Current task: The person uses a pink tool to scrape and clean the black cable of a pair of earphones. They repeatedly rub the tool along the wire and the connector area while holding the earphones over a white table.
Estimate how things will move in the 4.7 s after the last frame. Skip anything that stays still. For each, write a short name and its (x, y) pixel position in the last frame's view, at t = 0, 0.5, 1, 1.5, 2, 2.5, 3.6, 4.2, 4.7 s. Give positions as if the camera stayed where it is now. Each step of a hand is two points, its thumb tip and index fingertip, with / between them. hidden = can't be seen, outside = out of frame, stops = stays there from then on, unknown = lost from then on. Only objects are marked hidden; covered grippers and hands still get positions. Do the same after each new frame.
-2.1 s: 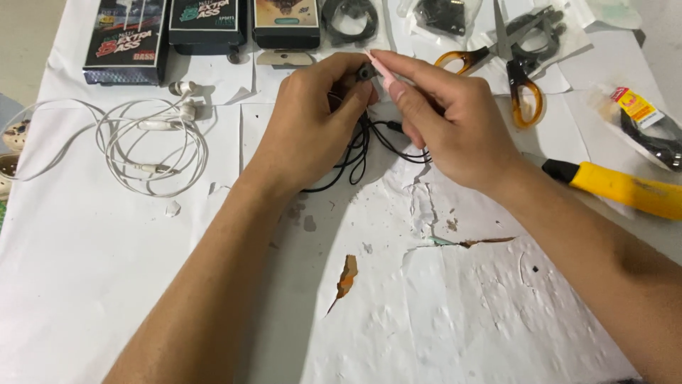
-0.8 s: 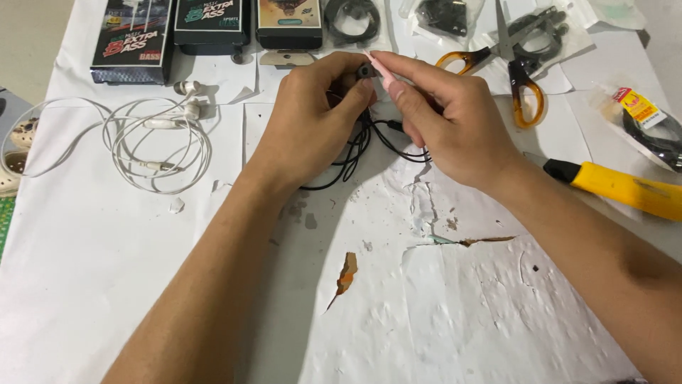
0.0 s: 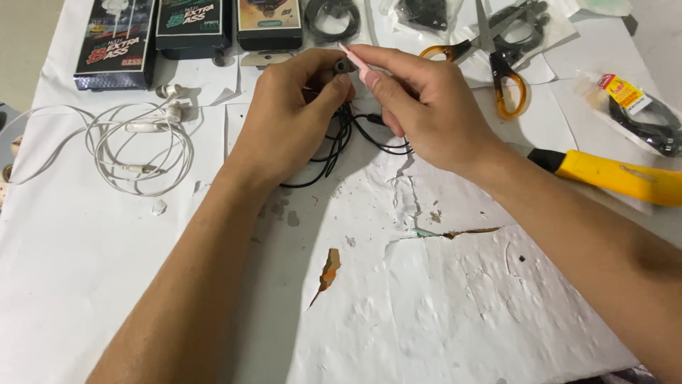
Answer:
left hand: (344, 79)/(362, 74) (348, 78)/(361, 71) (348, 81)/(365, 72) (348, 76)/(363, 69) (349, 79)/(366, 70) (349, 78)/(367, 67) (347, 76)/(365, 73) (350, 68)/(347, 102) (343, 67)/(344, 99)

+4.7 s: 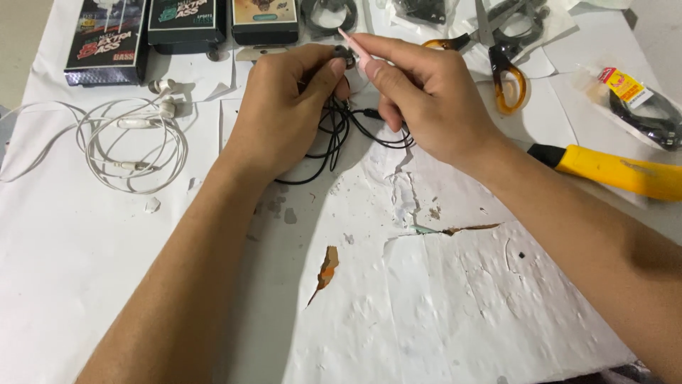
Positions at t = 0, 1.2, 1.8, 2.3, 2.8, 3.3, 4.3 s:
left hand: (339, 62)/(340, 95) (342, 66)/(344, 99) (343, 55)/(344, 95) (342, 63)/(355, 45) (339, 52)/(359, 54) (340, 48)/(355, 50) (339, 51)/(351, 51)
right hand: (367, 64)/(346, 36) (369, 65)/(346, 42) (366, 70)/(347, 37) (365, 68)/(346, 24) (363, 69)/(340, 24) (359, 68)/(339, 20) (359, 72)/(336, 27)

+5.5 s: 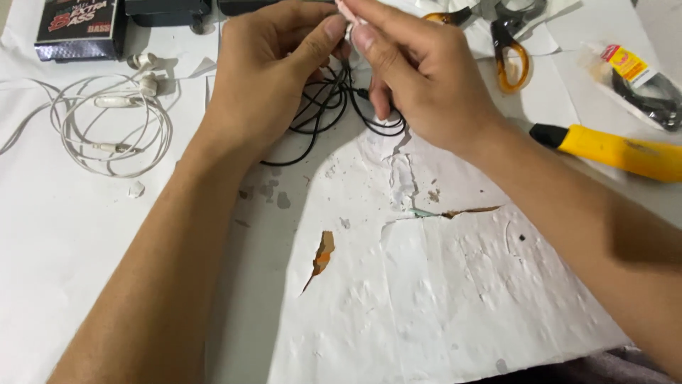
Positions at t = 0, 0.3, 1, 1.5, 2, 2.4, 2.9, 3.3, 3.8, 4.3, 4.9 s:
pink cleaning tool: (354, 23) (357, 27) (357, 26) (359, 26) (363, 13) (361, 21) (372, 53) (370, 46) (368, 45) (368, 44) (364, 69)
left hand: (342, 22)/(354, 21) (355, 43)/(358, 15) (351, 27)/(360, 23) (351, 29)/(355, 2) (343, 13)/(354, 35) (348, 26)/(354, 4) (340, 36)/(358, 12) (348, 18)/(342, 49) (344, 44)/(355, 19) (354, 43)/(373, 24) (337, 17)/(341, 64)
right hand: (360, 35)/outside (361, 39)/outside (365, 39)/outside (364, 37)/outside (368, 30)/outside (365, 36)/outside (376, 81)/outside (366, 70)/outside (379, 79)/outside (373, 73)/outside (371, 93)/(337, 21)

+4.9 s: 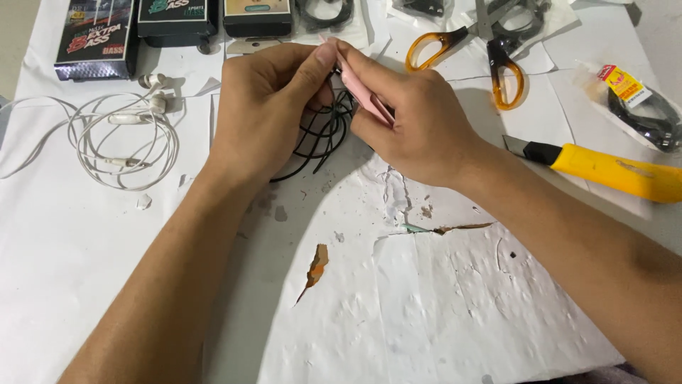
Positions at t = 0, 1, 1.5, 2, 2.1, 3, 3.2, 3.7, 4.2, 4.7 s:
pink cleaning tool: (359, 90) (359, 77) (361, 72) stops
left hand: (331, 44)/(336, 86) (322, 56)/(350, 71) (328, 45)/(350, 40) (341, 70)/(343, 38) (341, 68)/(343, 39) (343, 79)/(339, 42) (340, 79)/(337, 44) (334, 59)/(345, 38) (329, 52)/(342, 36) (340, 65)/(344, 30)
right hand: (366, 112)/(332, 45) (373, 108)/(333, 33) (371, 102)/(332, 21) (367, 101)/(331, 19) (368, 100)/(330, 20) (364, 101)/(331, 19) (364, 100)/(330, 16) (363, 100)/(330, 17) (362, 99)/(333, 16) (372, 99)/(343, 20)

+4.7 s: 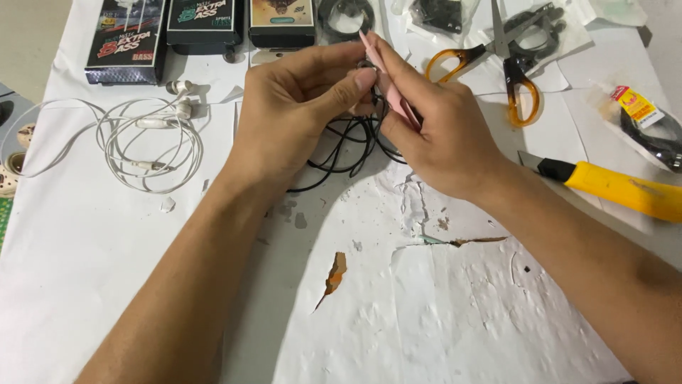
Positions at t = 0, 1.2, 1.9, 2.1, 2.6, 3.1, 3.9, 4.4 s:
pink cleaning tool: (388, 83) (387, 89) (384, 85) (387, 87) (401, 85) (381, 94) (386, 95) (384, 105)
left hand: (369, 81)/(372, 47) (365, 71)/(375, 66) (341, 60)/(363, 42) (350, 63)/(365, 39) (343, 67)/(367, 46) (339, 73)/(354, 33) (355, 69)/(354, 59) (360, 76)/(367, 71)
right hand: (394, 113)/(371, 37) (388, 114)/(369, 39) (381, 109)/(365, 43) (386, 107)/(363, 44) (387, 92)/(378, 36) (376, 107)/(365, 51) (384, 111)/(372, 95) (388, 128)/(363, 79)

